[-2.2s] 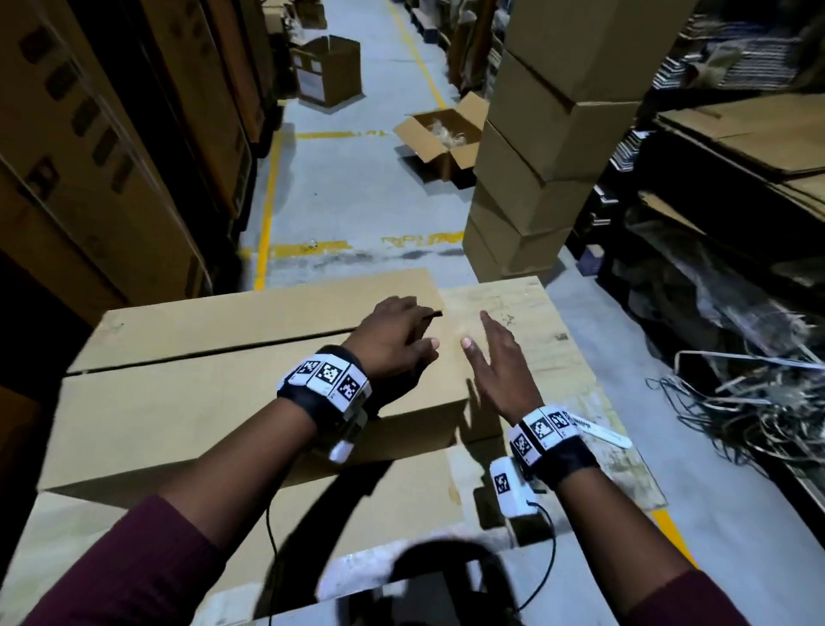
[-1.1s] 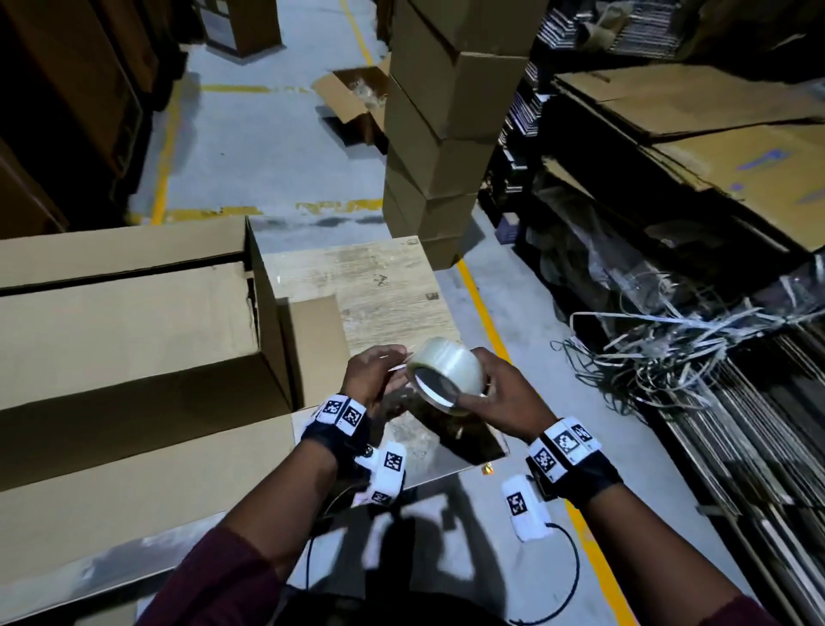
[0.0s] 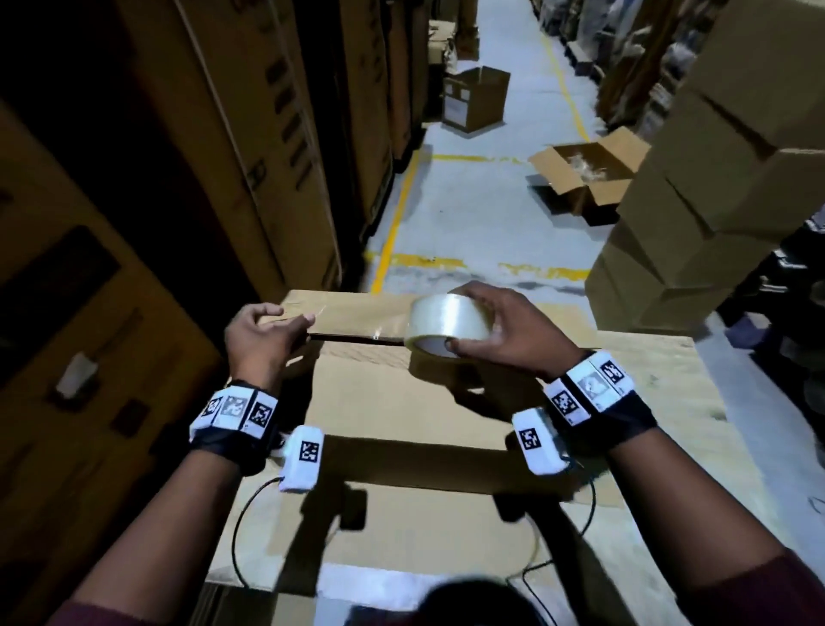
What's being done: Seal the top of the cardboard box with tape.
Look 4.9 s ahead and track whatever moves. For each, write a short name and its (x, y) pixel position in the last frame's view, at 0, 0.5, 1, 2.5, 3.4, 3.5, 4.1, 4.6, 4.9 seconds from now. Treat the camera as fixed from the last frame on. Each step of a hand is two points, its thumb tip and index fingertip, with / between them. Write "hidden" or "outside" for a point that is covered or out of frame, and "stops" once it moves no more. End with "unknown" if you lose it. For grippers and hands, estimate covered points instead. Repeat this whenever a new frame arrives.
roll of clear tape: (447, 324) (330, 324) (330, 323) (377, 330) (630, 352) (636, 354) (634, 384) (621, 377) (621, 384)
left hand: (312, 315)/(284, 307) (246, 347)/(225, 346) (268, 360)/(257, 360) (329, 377)/(289, 327) (342, 371)/(313, 322) (341, 371)/(311, 323) (342, 370)/(310, 322) (490, 422)/(472, 362) (568, 430)/(547, 373)
right hand: (449, 345)/(447, 305) (347, 341)/(366, 311) (347, 341)/(368, 314) (399, 355)/(404, 329) (598, 327)/(637, 341) (603, 334)/(648, 341) (591, 360)/(636, 364) (599, 332)/(604, 366) (605, 332)/(592, 361)

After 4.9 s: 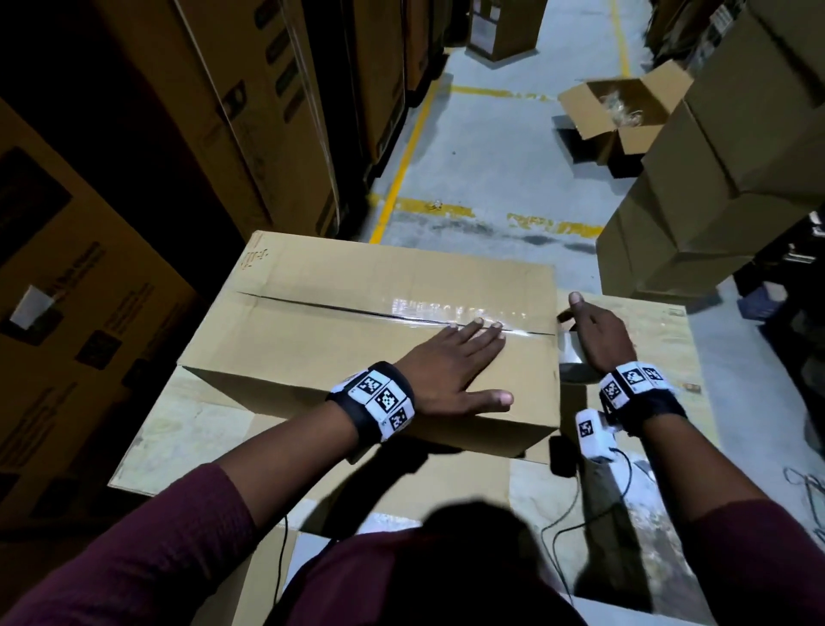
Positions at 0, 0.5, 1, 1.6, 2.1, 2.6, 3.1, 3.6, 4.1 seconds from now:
roll of clear tape: (575, 352) (584, 356) (573, 369) (575, 372) (581, 369) (630, 342) (644, 330) stops
white utility knife: (692, 505) (692, 505) (692, 505) (656, 482) (625, 401) (674, 378) (710, 364) (618, 344) (624, 377)
left hand: (506, 396)/(500, 335) (544, 310)/(523, 250) (537, 329)/(510, 261) (561, 351)/(560, 326) (566, 344)/(562, 330) (605, 337)/(608, 317) (622, 332)/(620, 337) stops
right hand: (572, 296)/(557, 325) (585, 338)/(573, 343) (561, 349)/(575, 355) (659, 518)/(680, 512) (603, 373)/(600, 382) (649, 346)/(653, 349) (678, 389)/(682, 381) (624, 385)/(624, 357) (626, 413)/(626, 398)

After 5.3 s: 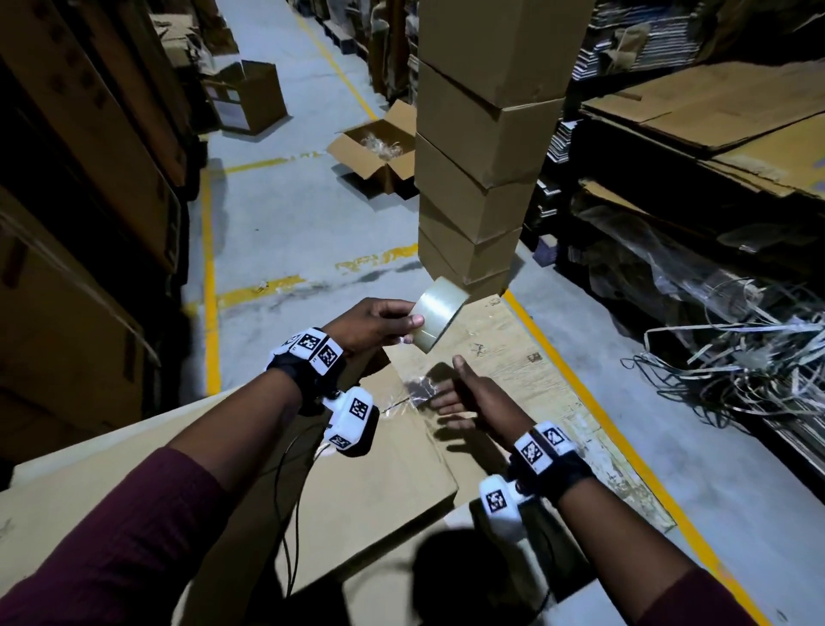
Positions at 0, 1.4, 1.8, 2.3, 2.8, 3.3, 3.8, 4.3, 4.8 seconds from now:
roll of clear tape: (437, 314) (418, 338) (438, 395) (434, 406) (414, 397) (393, 360) (397, 361) (397, 358) (461, 470)
left hand: (423, 320)/(431, 318) (403, 351)/(409, 340) (405, 404)/(418, 390) (396, 368)/(398, 367) (380, 343)/(379, 335) (356, 325)/(369, 325) (354, 335)/(369, 331) (364, 337)/(354, 350) (384, 335)/(359, 355)
right hand: (453, 357)/(436, 392) (433, 426)/(435, 404) (463, 431)/(456, 387) (441, 468)/(448, 418) (422, 392)/(426, 401) (380, 325)/(398, 350) (388, 315)/(398, 337) (391, 315)/(403, 359) (447, 421)/(495, 463)

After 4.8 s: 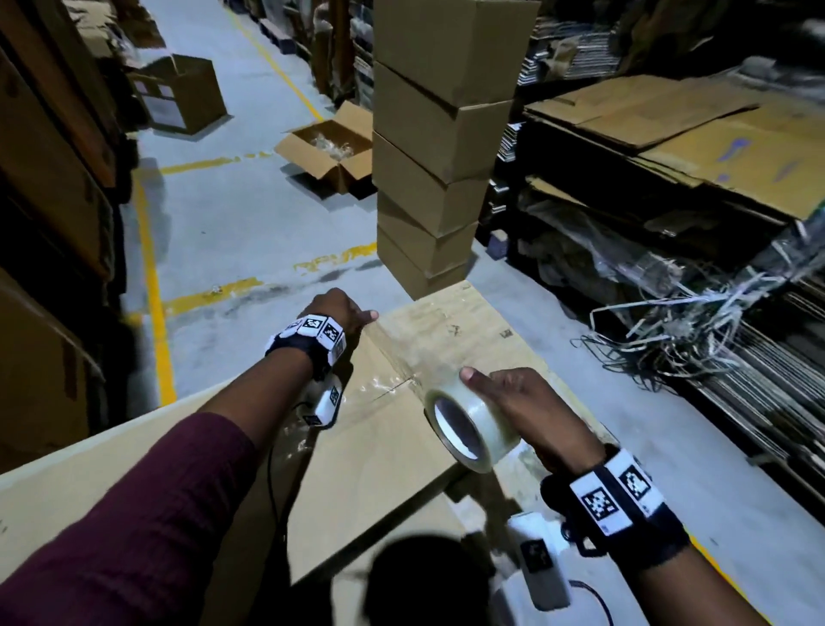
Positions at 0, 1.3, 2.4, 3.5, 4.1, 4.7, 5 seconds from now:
roll of clear tape: (469, 421) (473, 510) (476, 509) (476, 509) (476, 509) (471, 506) (476, 526)
left hand: (378, 312)/(355, 333) (400, 350)/(359, 342) (361, 329)/(364, 319) (366, 344)/(359, 308) (459, 466)/(446, 482) (480, 478)/(448, 487) (486, 488)/(474, 480)
right hand: (463, 368)/(507, 401) (465, 441)/(475, 412) (377, 341)/(385, 339) (407, 456)/(413, 389) (447, 402)/(439, 367) (508, 422)/(505, 409) (526, 411)/(516, 413)

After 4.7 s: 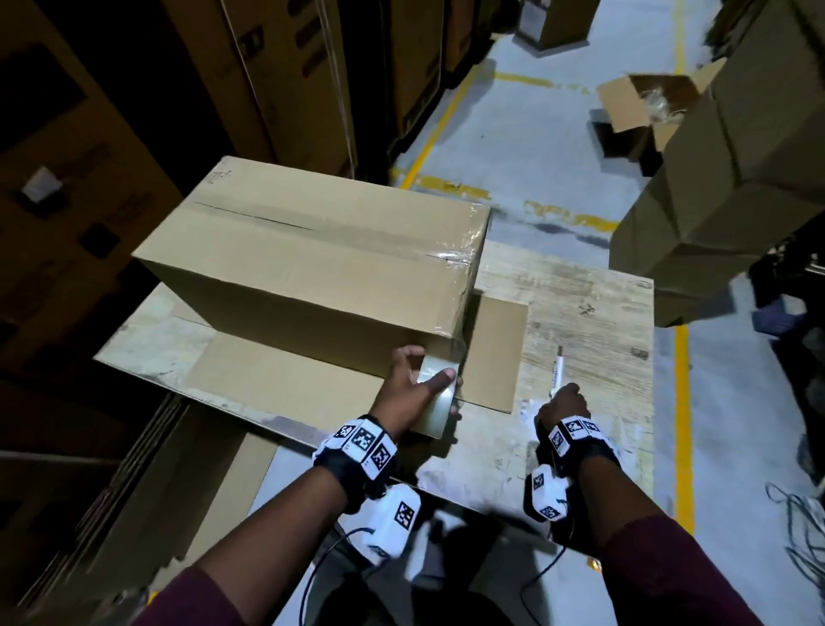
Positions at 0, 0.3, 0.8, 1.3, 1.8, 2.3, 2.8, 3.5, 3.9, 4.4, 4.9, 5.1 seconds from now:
roll of clear tape: (434, 396) (424, 409) (420, 418) (416, 427) (417, 432) (452, 462) (516, 458) (536, 483) (538, 476) (543, 441) stops
white utility knife: (558, 374) (537, 352) (477, 361) (489, 382) (453, 372) (584, 419) hidden hidden (606, 444) stops
left hand: (451, 374)/(425, 358) (448, 382)/(447, 374) (451, 372)/(448, 384) (446, 382)/(445, 395) (439, 388)/(443, 397) (484, 446)/(486, 435) (529, 460)/(544, 436) (544, 465)/(532, 441) (557, 438)/(550, 437) (541, 433)/(541, 420) (442, 309)/(438, 310) (445, 321)/(440, 309)
right hand: (549, 409)/(560, 401) (551, 383)/(539, 375) (497, 364)/(491, 348) (513, 384)/(514, 379) (497, 401)/(470, 369) (594, 448)/(601, 431) (543, 423)/(542, 414) (558, 416)/(562, 421) (543, 416)/(554, 424) (575, 402)/(575, 411) (453, 341)/(455, 336) (444, 353)/(450, 348)

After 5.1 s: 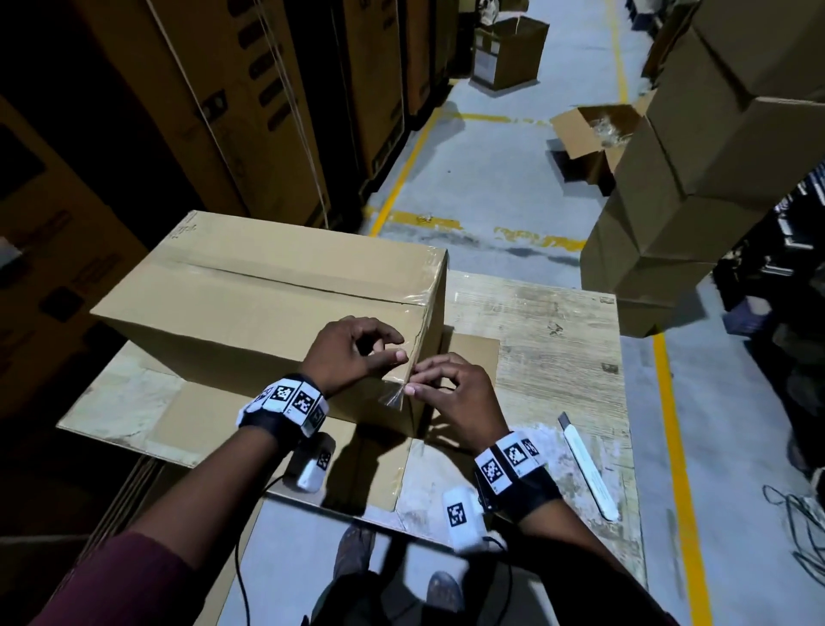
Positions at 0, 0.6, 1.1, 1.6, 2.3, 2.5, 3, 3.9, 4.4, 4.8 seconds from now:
long brown cardboard box: (277, 310) (277, 310) (276, 298) (308, 268) (278, 268) (281, 268) (284, 298) (272, 300) (261, 299) (230, 296)
left hand: (406, 357)/(400, 345) (408, 402)/(404, 344) (406, 378)/(397, 344) (263, 341)/(279, 324) (194, 312)/(200, 261) (217, 305)/(200, 245) (148, 288)/(186, 241) (236, 329)/(263, 279) (238, 348)/(271, 289) (352, 370)/(373, 340)
right hand: (408, 389)/(413, 383) (440, 382)/(430, 376) (396, 259)/(422, 236) (408, 314)/(397, 287) (295, 344)/(292, 307) (282, 354)/(267, 309) (129, 392)/(160, 310) (345, 243)/(371, 220) (351, 293)/(386, 271) (405, 317)/(431, 313)

